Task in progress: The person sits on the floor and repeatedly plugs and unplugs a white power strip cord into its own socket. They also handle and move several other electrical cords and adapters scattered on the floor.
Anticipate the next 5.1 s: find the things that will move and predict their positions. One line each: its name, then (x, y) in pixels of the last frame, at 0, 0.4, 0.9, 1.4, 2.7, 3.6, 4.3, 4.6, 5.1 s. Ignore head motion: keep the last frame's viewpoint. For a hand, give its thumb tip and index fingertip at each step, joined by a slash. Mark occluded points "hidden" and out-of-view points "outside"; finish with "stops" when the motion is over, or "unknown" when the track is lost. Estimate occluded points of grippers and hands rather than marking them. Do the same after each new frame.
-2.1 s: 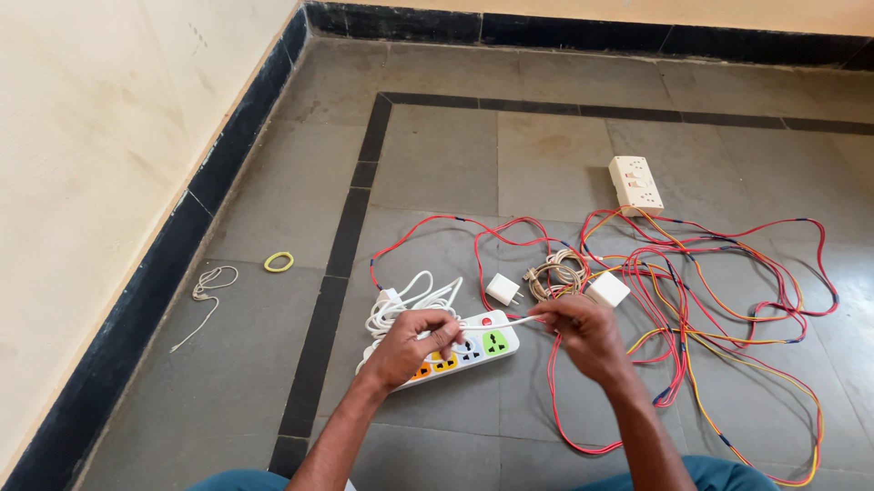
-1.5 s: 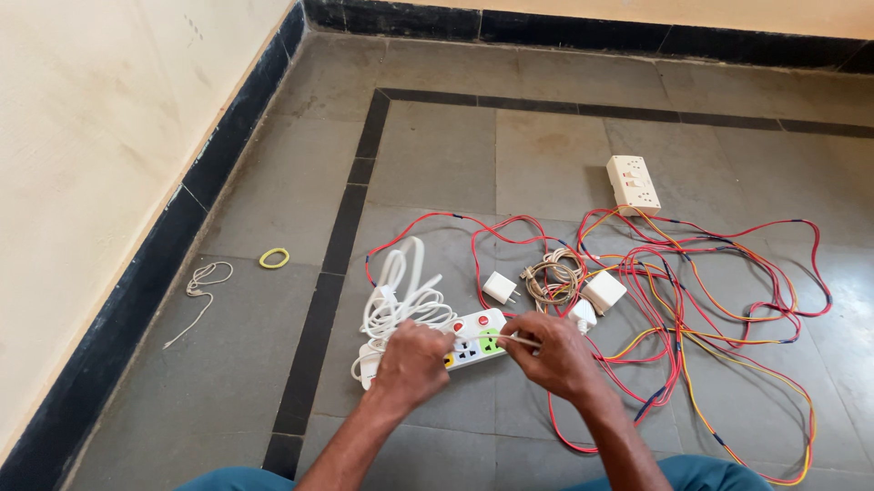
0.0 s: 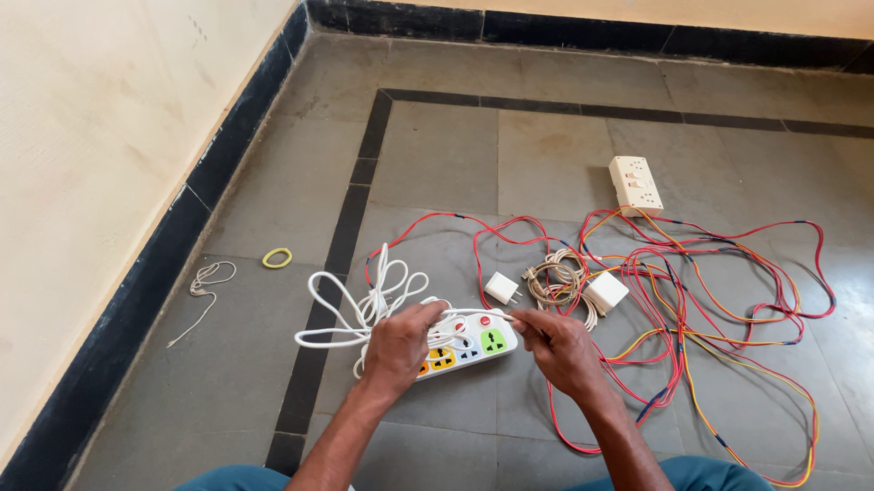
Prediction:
white power strip cord: (462, 312) (437, 317) (465, 322) (463, 318) (474, 346) (472, 331) (483, 337) (482, 339) (485, 316)
left hand: (429, 322)/(443, 306) (452, 346)/(466, 333) (448, 324)/(443, 319) (452, 317)/(449, 315) (464, 346)/(461, 346) (468, 332)/(449, 322) (479, 340)/(435, 361) (475, 348)/(446, 352) (461, 337)/(439, 343)
right hand: (516, 325)/(510, 313) (495, 341)/(492, 326) (525, 319)/(527, 316) (497, 334)/(506, 323) (484, 361)/(497, 356) (511, 340)/(511, 330) (502, 344)/(507, 336) (505, 342)/(505, 333) (551, 318)/(543, 304)

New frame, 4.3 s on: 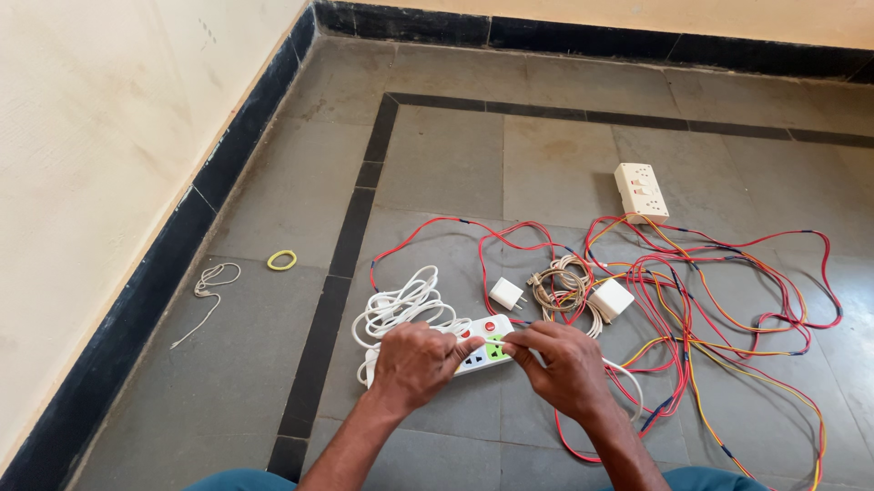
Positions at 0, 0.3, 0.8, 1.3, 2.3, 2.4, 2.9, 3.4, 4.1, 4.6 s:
white power strip cord: (488, 341) (485, 343) (489, 320) (488, 340) (472, 338) (472, 338) (471, 335) (479, 335) (475, 329) (489, 343)
left hand: (483, 344)/(438, 364) (479, 352)/(449, 355) (465, 341)/(443, 346) (453, 366)/(461, 341) (444, 348)/(460, 328) (444, 345)/(456, 332) (437, 336)/(440, 333) (440, 352)/(450, 345) (432, 334)/(438, 332) (455, 367)/(459, 365)
right hand: (507, 348)/(511, 340) (509, 346)/(509, 338) (555, 323)/(547, 309) (532, 340)/(526, 332) (486, 360)/(480, 335) (490, 357)/(479, 335) (519, 351)/(496, 330) (529, 344)/(506, 324) (520, 357)/(496, 335) (536, 348)/(512, 331)

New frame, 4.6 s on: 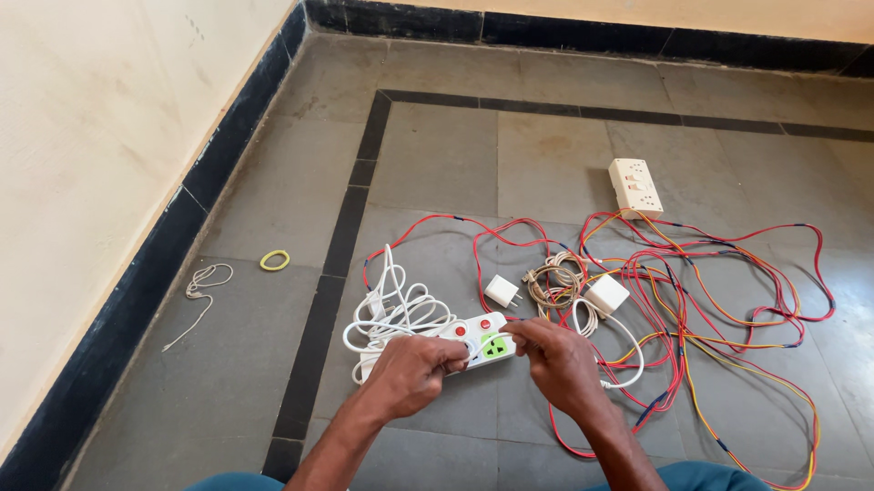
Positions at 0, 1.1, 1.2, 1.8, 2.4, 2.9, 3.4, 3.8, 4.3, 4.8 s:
white power strip cord: (485, 340) (468, 345) (474, 345) (483, 343) (479, 337) (479, 358) (476, 352) (483, 355) (475, 368) (481, 347)
left hand: (450, 364)/(455, 361) (449, 343)/(419, 344) (457, 347)/(429, 354) (469, 350)/(454, 348) (430, 316)/(456, 341) (460, 356)/(446, 361) (457, 338)/(444, 350) (464, 350)/(463, 356) (465, 371)/(463, 385) (449, 357)/(451, 360)
right hand: (531, 344)/(507, 327) (494, 357)/(503, 356) (500, 350)/(501, 343) (506, 345)/(512, 340) (517, 349)/(516, 359) (501, 360)/(502, 352) (488, 356)/(502, 346) (497, 348)/(512, 341) (481, 364)/(492, 358) (499, 337)/(510, 335)

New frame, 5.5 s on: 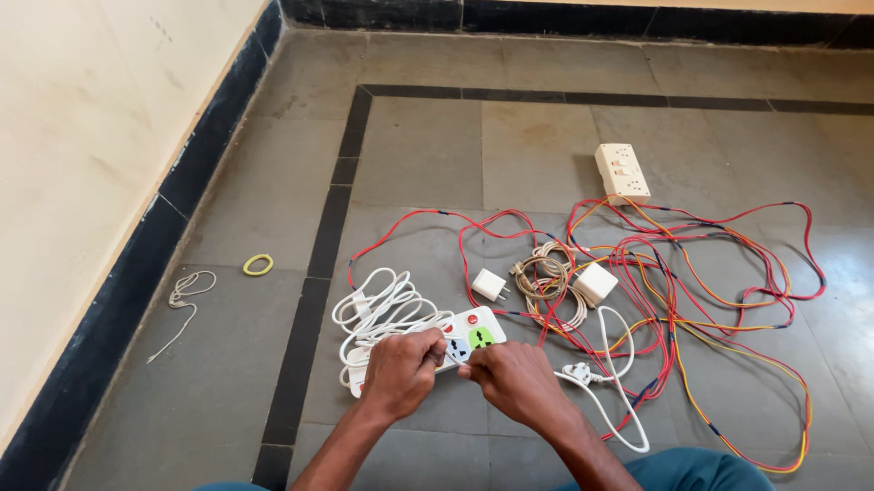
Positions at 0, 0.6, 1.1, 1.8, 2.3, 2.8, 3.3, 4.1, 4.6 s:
white power strip cord: (456, 360) (459, 330) (473, 347) (467, 339) (468, 353) (463, 351) (456, 339) (464, 354) (470, 352)
left hand: (436, 349)/(437, 352) (424, 333)/(435, 317) (440, 361)/(460, 350) (451, 352)/(441, 355) (429, 365)/(435, 368) (450, 358)/(444, 349) (439, 346)/(428, 347) (438, 360)/(448, 353) (450, 361)/(453, 359)
right hand: (463, 371)/(479, 375) (481, 343)/(481, 322) (493, 334)/(492, 324) (492, 341)/(487, 316) (500, 344)/(498, 332) (480, 356)/(480, 345) (472, 347)/(478, 341) (480, 356)/(482, 347) (484, 351)/(488, 344)

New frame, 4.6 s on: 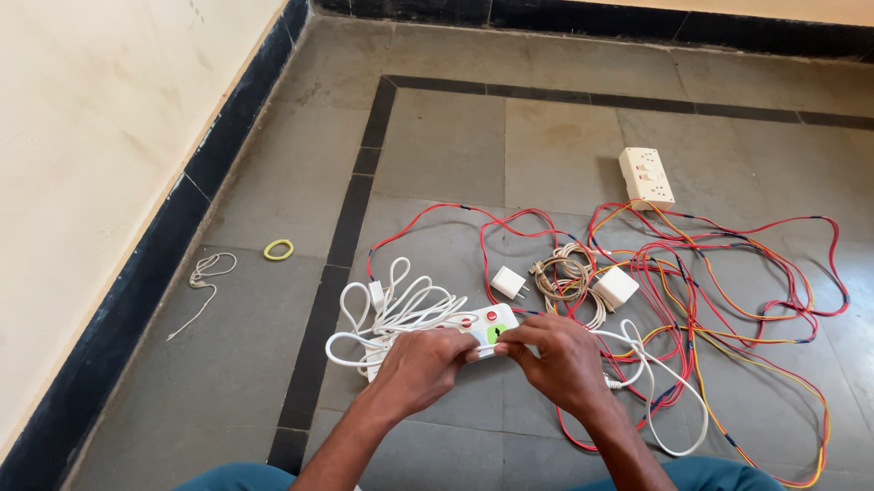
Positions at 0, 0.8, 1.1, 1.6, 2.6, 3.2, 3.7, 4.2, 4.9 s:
white power strip cord: (486, 348) (489, 321) (489, 324) (488, 316) (480, 338) (479, 343) (481, 337) (474, 347) (473, 361)
left hand: (466, 356)/(468, 354) (438, 323)/(433, 324) (441, 320)/(441, 315) (432, 318)/(434, 310) (464, 322)/(452, 334) (470, 334)/(452, 342) (472, 350)/(466, 334) (452, 354)/(462, 348) (474, 372)/(461, 358)
right hand: (501, 348)/(506, 341) (537, 325)/(539, 315) (531, 332)/(532, 320) (543, 321)/(541, 310) (505, 344)/(500, 333) (494, 339)/(504, 338) (504, 336)/(502, 328) (501, 349)/(482, 337) (494, 365)/(489, 359)

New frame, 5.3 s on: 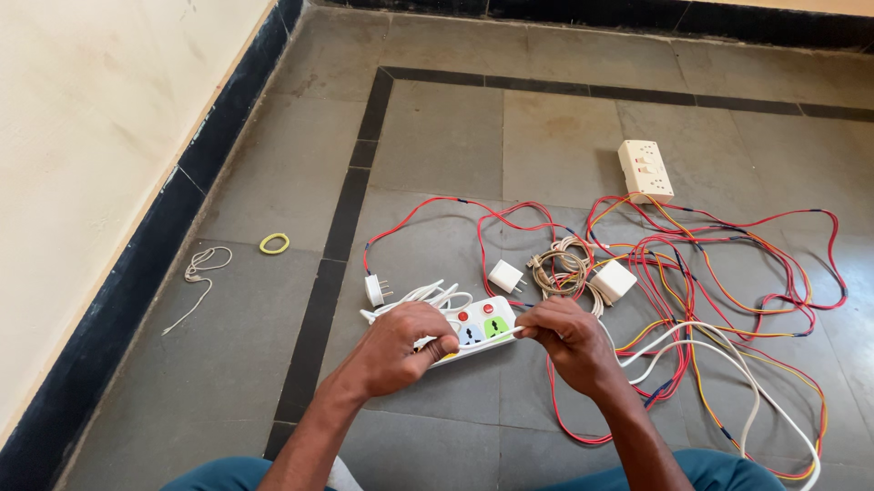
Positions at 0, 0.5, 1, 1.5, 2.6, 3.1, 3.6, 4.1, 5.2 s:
white power strip cord: (489, 341) (472, 335) (468, 338) (471, 336) (484, 314) (478, 311) (486, 324) (482, 308) (501, 324)
left hand: (457, 346)/(450, 348) (459, 337)/(443, 342) (444, 343)/(450, 347) (452, 342)/(452, 343) (442, 318)/(430, 318) (437, 300)/(429, 309) (469, 320)/(451, 330) (450, 323)/(447, 324) (453, 354)/(451, 351)
right hand: (525, 331)/(522, 327) (488, 340)/(486, 329) (486, 345)/(481, 336) (499, 340)/(489, 331) (527, 320)/(527, 314) (517, 328)/(519, 325) (514, 329)/(510, 318) (533, 318)/(503, 294) (546, 308)/(546, 299)

